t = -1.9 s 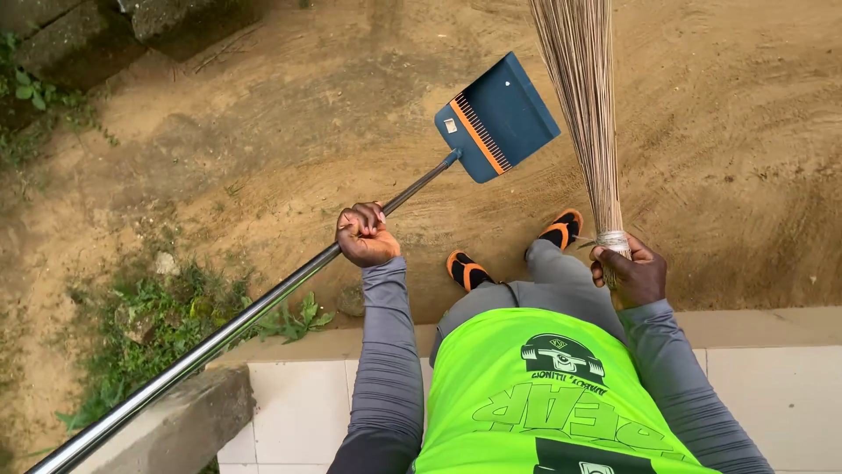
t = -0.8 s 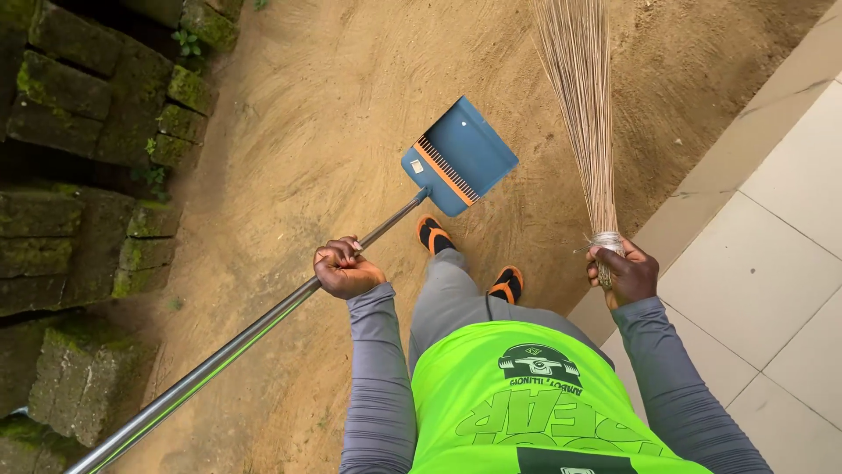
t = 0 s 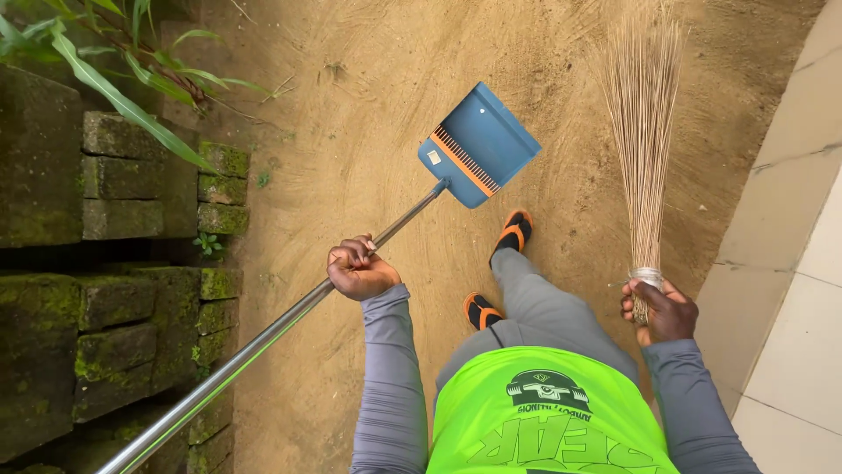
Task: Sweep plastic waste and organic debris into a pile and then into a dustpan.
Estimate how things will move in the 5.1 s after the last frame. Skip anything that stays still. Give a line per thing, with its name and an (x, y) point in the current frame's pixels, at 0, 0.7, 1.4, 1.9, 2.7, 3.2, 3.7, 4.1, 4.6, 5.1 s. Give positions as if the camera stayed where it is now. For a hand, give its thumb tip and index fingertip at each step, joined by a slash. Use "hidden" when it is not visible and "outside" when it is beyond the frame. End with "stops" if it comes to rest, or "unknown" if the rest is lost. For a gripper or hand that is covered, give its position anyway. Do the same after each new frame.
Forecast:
blue long-handled dustpan: (479, 146) outside outside outside outside outside outside outside outside outside
straw hand broom: (645, 165) outside outside outside outside outside outside outside outside outside
left hand: (343, 255)/(351, 268) outside/(291, 8) outside outside outside outside outside outside outside outside
right hand: (636, 278)/(634, 274) (562, 12)/(561, 17) outside outside outside outside outside outside outside outside

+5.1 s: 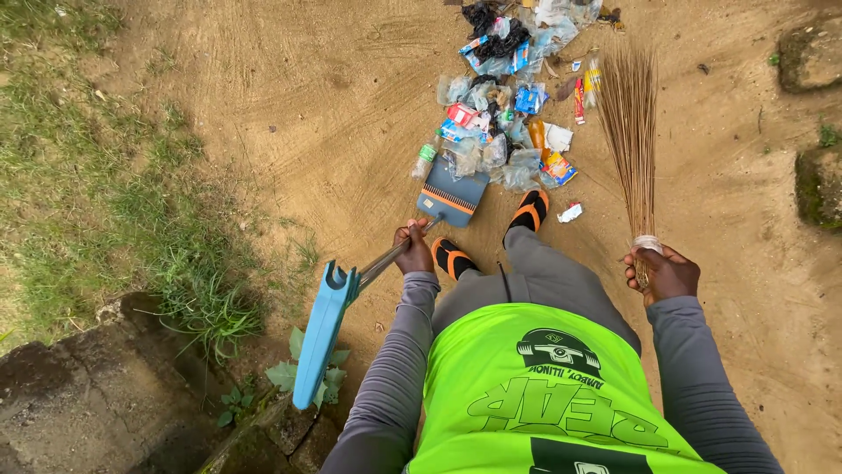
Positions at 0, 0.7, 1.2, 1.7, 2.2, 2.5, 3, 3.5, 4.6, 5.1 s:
blue long-handled dustpan: (453, 192) (475, 123) (450, 106) (450, 104) (456, 107) (455, 105) (447, 109) (446, 103) (456, 108) (464, 108)
straw hand broom: (635, 158) (562, 81) (484, 135) (535, 79) (527, 109) (543, 95) (492, 156) (495, 48) (511, 131) (493, 156)
red and white carton: (466, 117) (466, 117) (436, 126) (445, 88) stops
blue wrapper with orange patch: hidden hidden (479, 2) (479, 2) (479, 2) (479, 2) (479, 2) (479, 2) (479, 2) (504, 47)
blue square packet: (529, 99) hidden hidden hidden (540, 71) (568, 71) stops
crumpled clear plastic bags: (489, 151) (489, 151) (463, 95) (468, 83) (475, 91) (475, 82) (469, 99) (472, 109) (477, 104) (483, 104)
left hand: (412, 221)/(418, 234) (430, 164)/(440, 181) (420, 152)/(428, 169) (423, 149)/(432, 167) (426, 151)/(434, 168) (429, 151)/(436, 169) (426, 151)/(434, 170) (427, 147)/(435, 165) (442, 147)/(449, 165) (444, 149)/(453, 169)
right hand: (638, 249)/(636, 247) (584, 126)/(596, 108) (519, 193)/(522, 176) (565, 145)/(576, 123) (556, 166)/(568, 151) (565, 153)/(576, 138) (543, 199)/(543, 183) (530, 90)/(534, 72) (564, 170)/(560, 155) (524, 199)/(521, 188)

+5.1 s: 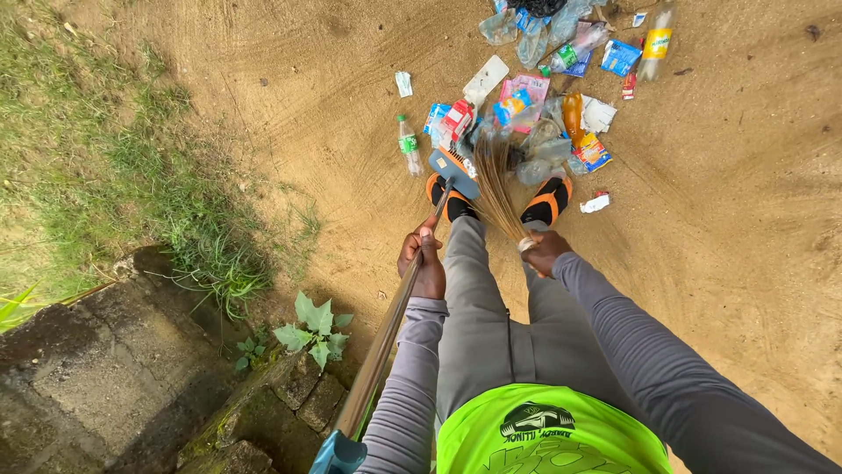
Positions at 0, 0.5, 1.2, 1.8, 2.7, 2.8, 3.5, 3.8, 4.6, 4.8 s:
blue long-handled dustpan: (455, 172) (458, 170) (453, 179) (443, 181) (451, 184) (449, 186) (440, 185) (437, 186) (433, 190) (413, 191)
straw hand broom: (499, 191) (540, 185) (595, 179) (609, 207) (514, 208) (540, 214) (487, 186) (504, 190) (489, 188) (470, 206)
pink wrapper: (524, 103) (524, 103) (524, 103) (524, 103) (524, 103) (524, 103) (477, 114) (470, 113) (465, 125) (446, 136)
orange plastic bottle: (572, 115) (572, 115) (576, 115) (601, 102) stops
orange and blue packet: (589, 151) (589, 151) (585, 157) (579, 164) (481, 144) (485, 141) hidden hidden hidden hidden
blue wrapper with orange patch: (513, 105) (486, 109) (486, 109) (486, 109) (486, 109) (486, 109) (486, 109) (452, 118) (444, 117) (438, 119)
crumpled clear plastic bags: (488, 142) (483, 137) (483, 146) (483, 146) (471, 156) (469, 157) (454, 156) (447, 156) (446, 153) (427, 151)
left hand: (426, 229)/(435, 249) (426, 230)/(433, 249) (431, 224)/(435, 240) (414, 224)/(418, 240) (448, 238)/(446, 248) (445, 236)/(444, 247) (442, 233)/(438, 245) (440, 233)/(437, 244) (428, 232)/(432, 241) (418, 233)/(423, 239)
right hand: (525, 254)/(527, 231) (576, 259)/(582, 229) (612, 252)/(626, 236) (612, 279)/(627, 264) (535, 287)/(549, 263) (563, 282)/(578, 259) (507, 263)/(516, 236) (532, 266)/(543, 238) (506, 257)/(516, 236) (499, 274)/(508, 260)

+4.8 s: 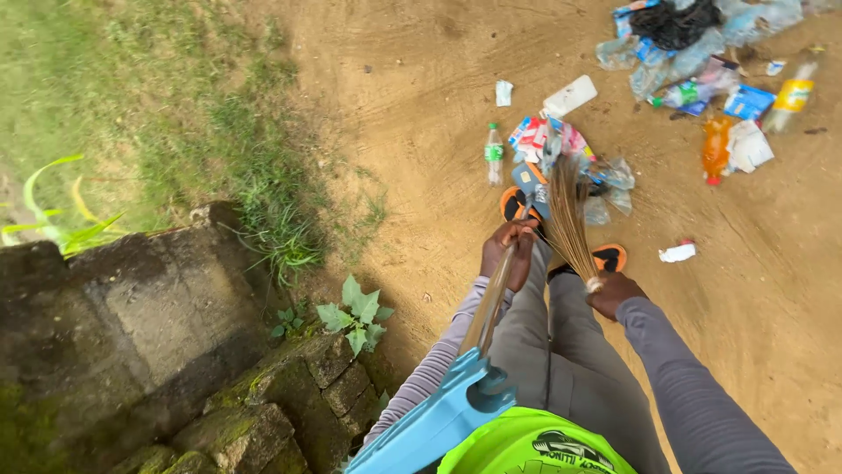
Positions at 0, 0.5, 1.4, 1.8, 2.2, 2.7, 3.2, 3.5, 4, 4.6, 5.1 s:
blue long-handled dustpan: (533, 187) (526, 194) (532, 192) (536, 190) (540, 187) (554, 214) (593, 238) (649, 267) (722, 288) (740, 311) (831, 325)
straw hand broom: (567, 221) (620, 204) (582, 207) (656, 177) (588, 214) (606, 246) (663, 290) (723, 341) (769, 396) (743, 407) (813, 418)
pink wrapper: (572, 141) (560, 127) (575, 141) (587, 130) (572, 135) (590, 166) (663, 202) (751, 240) outside outside outside
blue wrapper with orange patch: (573, 121) (553, 123) (553, 123) (560, 105) (550, 104) stops
crumpled clear plastic bags: (555, 151) (542, 159) (549, 157) (564, 157) (556, 156) (559, 180) (616, 204) (693, 232) (806, 275) outside outside
left hand: (529, 230)/(530, 238) (531, 240)/(529, 237) (522, 251)/(522, 240) (526, 229)/(520, 240) (497, 223)/(506, 234) (467, 258)/(483, 263) (482, 282)/(495, 293) (504, 296)/(510, 309) (538, 269)/(541, 279) (582, 234)/(587, 243) (658, 239)/(653, 252)
right hand: (586, 296)/(595, 284) (662, 282)/(675, 258) (602, 288)/(616, 254) (668, 265)/(698, 234) (587, 292)/(606, 263) (621, 343)/(638, 302) (669, 402)/(695, 353) (699, 456)/(734, 401) outside/(754, 453) (643, 468)/(703, 456) (692, 473)/(756, 465)

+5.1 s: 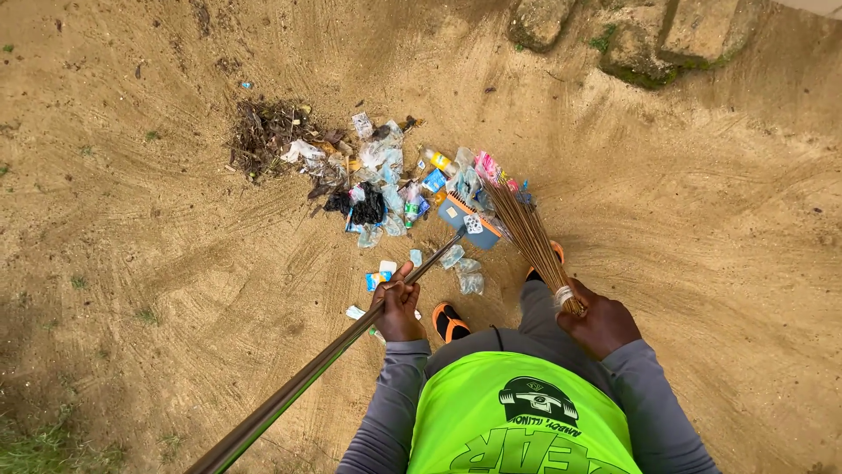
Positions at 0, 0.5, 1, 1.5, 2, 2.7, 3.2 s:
blue long-handled dustpan: (471, 221) (527, 117) (523, 6) outside outside outside outside
straw hand broom: (531, 241) (592, 128) (585, 7) outside outside outside outside
pink wrapper: (489, 169) (538, 59) outside outside outside outside outside
crumpled clear plastic bags: (468, 187) (521, 81) outside outside outside outside outside
left hand: (395, 283)/(400, 288) (447, 200)/(456, 203) (466, 104)/(474, 104) outside outside outside outside
right hand: (559, 318)/(568, 276) (638, 195)/(635, 157) (645, 58)/(634, 28) outside outside outside outside

